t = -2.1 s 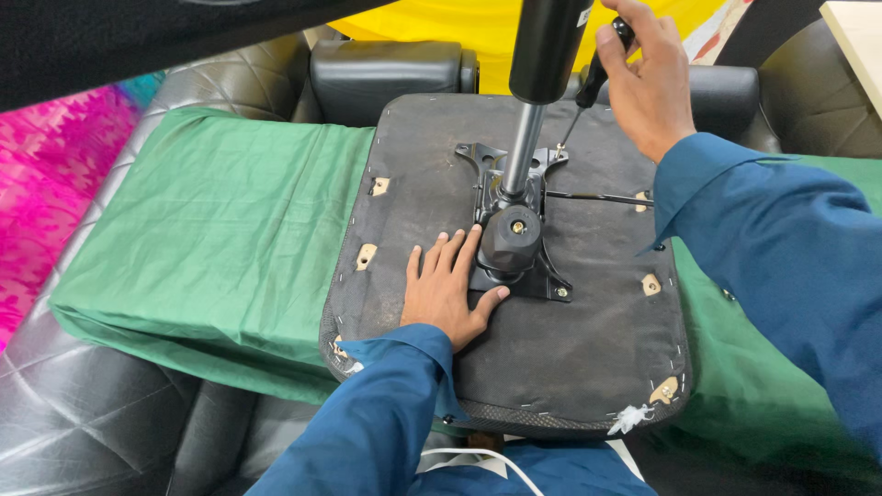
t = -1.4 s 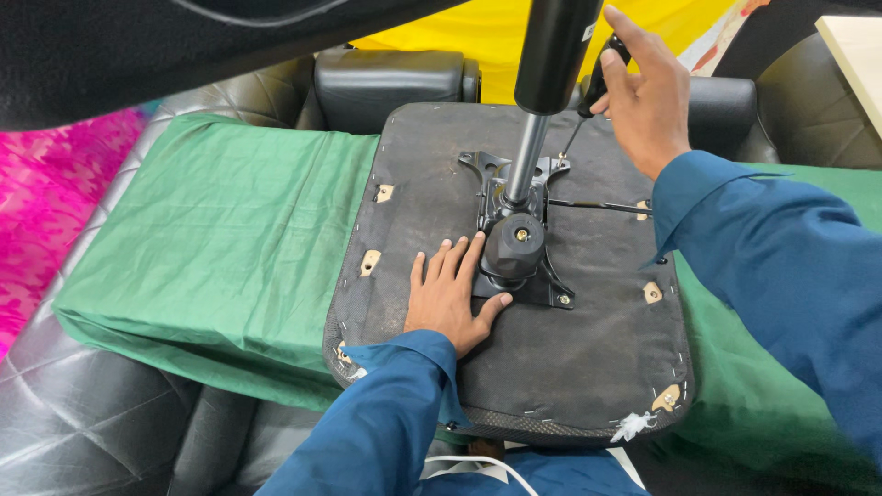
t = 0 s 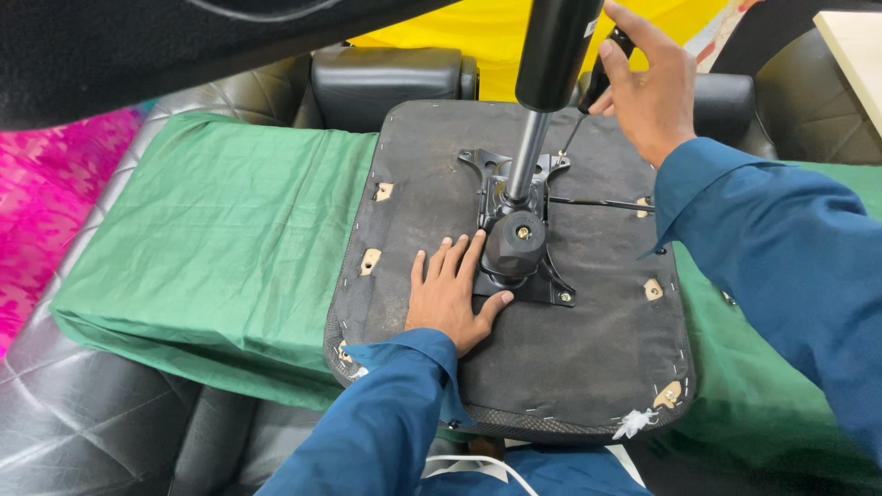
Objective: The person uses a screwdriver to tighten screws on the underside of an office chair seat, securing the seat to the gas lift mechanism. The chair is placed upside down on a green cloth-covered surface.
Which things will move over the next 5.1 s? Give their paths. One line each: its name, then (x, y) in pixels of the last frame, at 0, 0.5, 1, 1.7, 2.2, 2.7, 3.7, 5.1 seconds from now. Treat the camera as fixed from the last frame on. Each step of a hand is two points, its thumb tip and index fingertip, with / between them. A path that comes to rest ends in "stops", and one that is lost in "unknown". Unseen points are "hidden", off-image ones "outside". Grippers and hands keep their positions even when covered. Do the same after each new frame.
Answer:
right hand: (606, 56)/(610, 16) (598, 58)/(596, 31) (591, 51)/(600, 19) (619, 58)/(614, 20) (623, 65)/(634, 9) (629, 59)/(631, 13) (618, 57)/(621, 6) (601, 53)/(607, 26)

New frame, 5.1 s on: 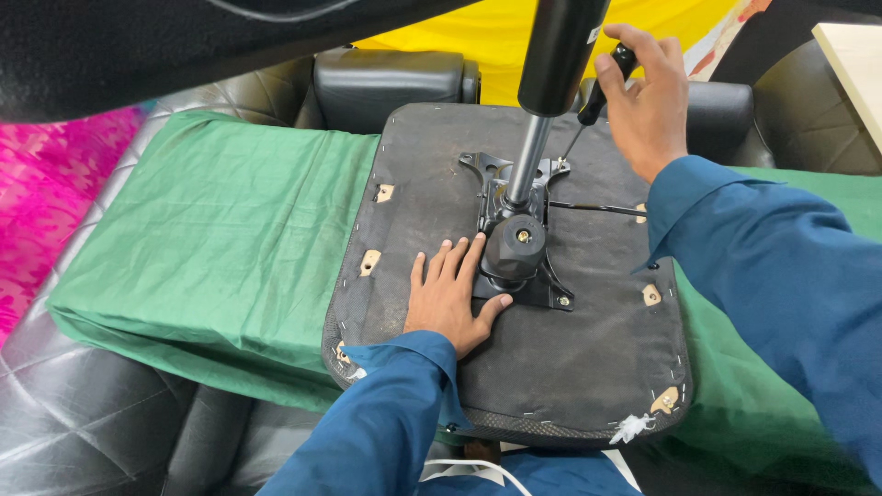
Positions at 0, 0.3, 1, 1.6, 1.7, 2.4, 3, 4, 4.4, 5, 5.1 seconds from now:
right hand: (604, 57)/(611, 31) (598, 70)/(603, 28) (610, 60)/(608, 25) (606, 62)/(606, 29) (604, 59)/(604, 30) (608, 59)/(612, 22) (621, 63)/(618, 26) (621, 71)/(628, 24) (618, 63)/(620, 26) (606, 77)/(610, 36) (596, 70)/(601, 33)

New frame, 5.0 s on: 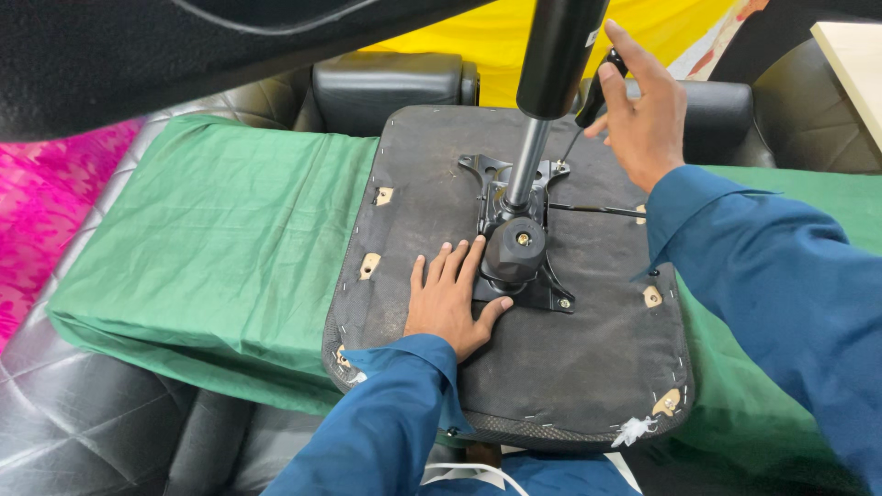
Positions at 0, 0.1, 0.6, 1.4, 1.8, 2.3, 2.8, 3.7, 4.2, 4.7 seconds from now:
right hand: (606, 78)/(611, 38) (596, 71)/(601, 34) (602, 72)/(608, 41) (613, 78)/(611, 44) (609, 73)/(605, 38) (613, 78)/(620, 38) (608, 77)/(613, 44) (616, 74)/(630, 37) (613, 69)/(621, 35) (614, 72)/(617, 34)

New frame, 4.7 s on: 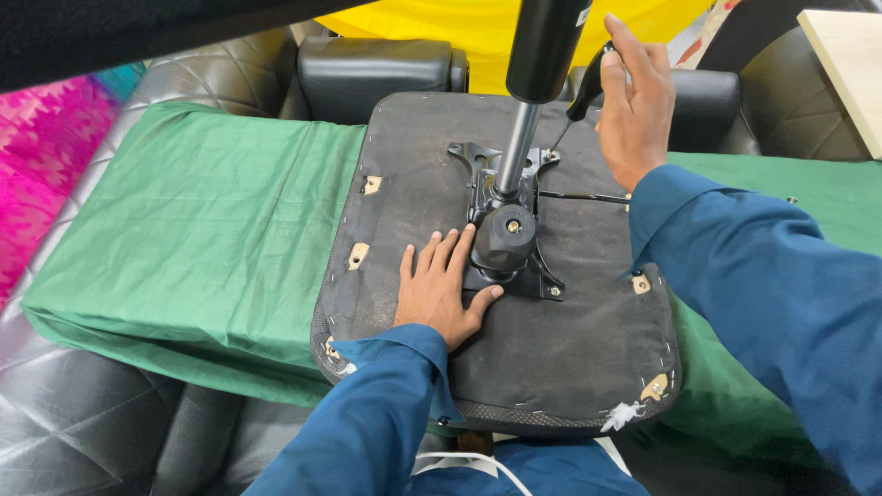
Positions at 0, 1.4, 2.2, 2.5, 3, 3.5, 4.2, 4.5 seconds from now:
right hand: (605, 61)/(607, 23) (602, 66)/(606, 26) (604, 63)/(609, 17) (605, 55)/(612, 23) (602, 43)/(602, 9) (612, 63)/(609, 28) (605, 67)/(612, 30) (611, 75)/(624, 19)

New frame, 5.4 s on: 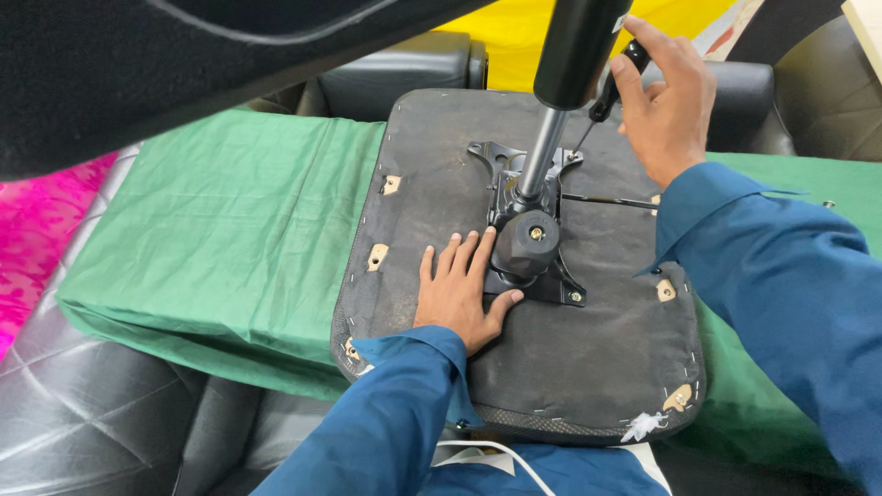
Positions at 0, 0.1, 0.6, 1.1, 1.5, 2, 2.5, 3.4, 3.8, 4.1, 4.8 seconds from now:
right hand: (620, 63)/(630, 24) (617, 57)/(627, 24) (630, 69)/(636, 27) (635, 74)/(642, 33) (638, 74)/(650, 28) (607, 68)/(615, 33) (628, 66)/(638, 29) (635, 68)/(643, 32) (625, 75)/(632, 37) (640, 85)/(646, 42) (643, 75)/(656, 34)

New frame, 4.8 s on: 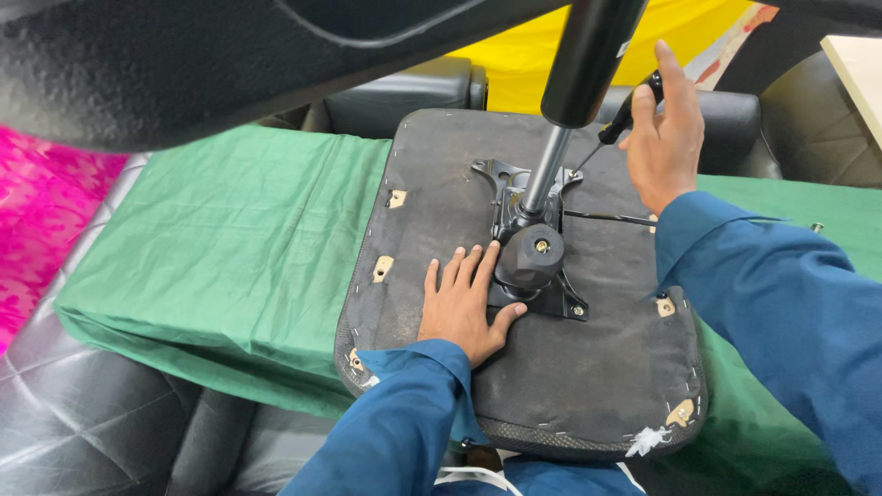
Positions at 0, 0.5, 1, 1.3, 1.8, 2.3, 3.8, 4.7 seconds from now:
right hand: (642, 92)/(654, 54) (633, 103)/(642, 59) (610, 96)/(619, 64) (626, 100)/(632, 64) (622, 92)/(634, 59) (617, 84)/(628, 56) (615, 108)/(628, 70) (628, 116)/(648, 68)

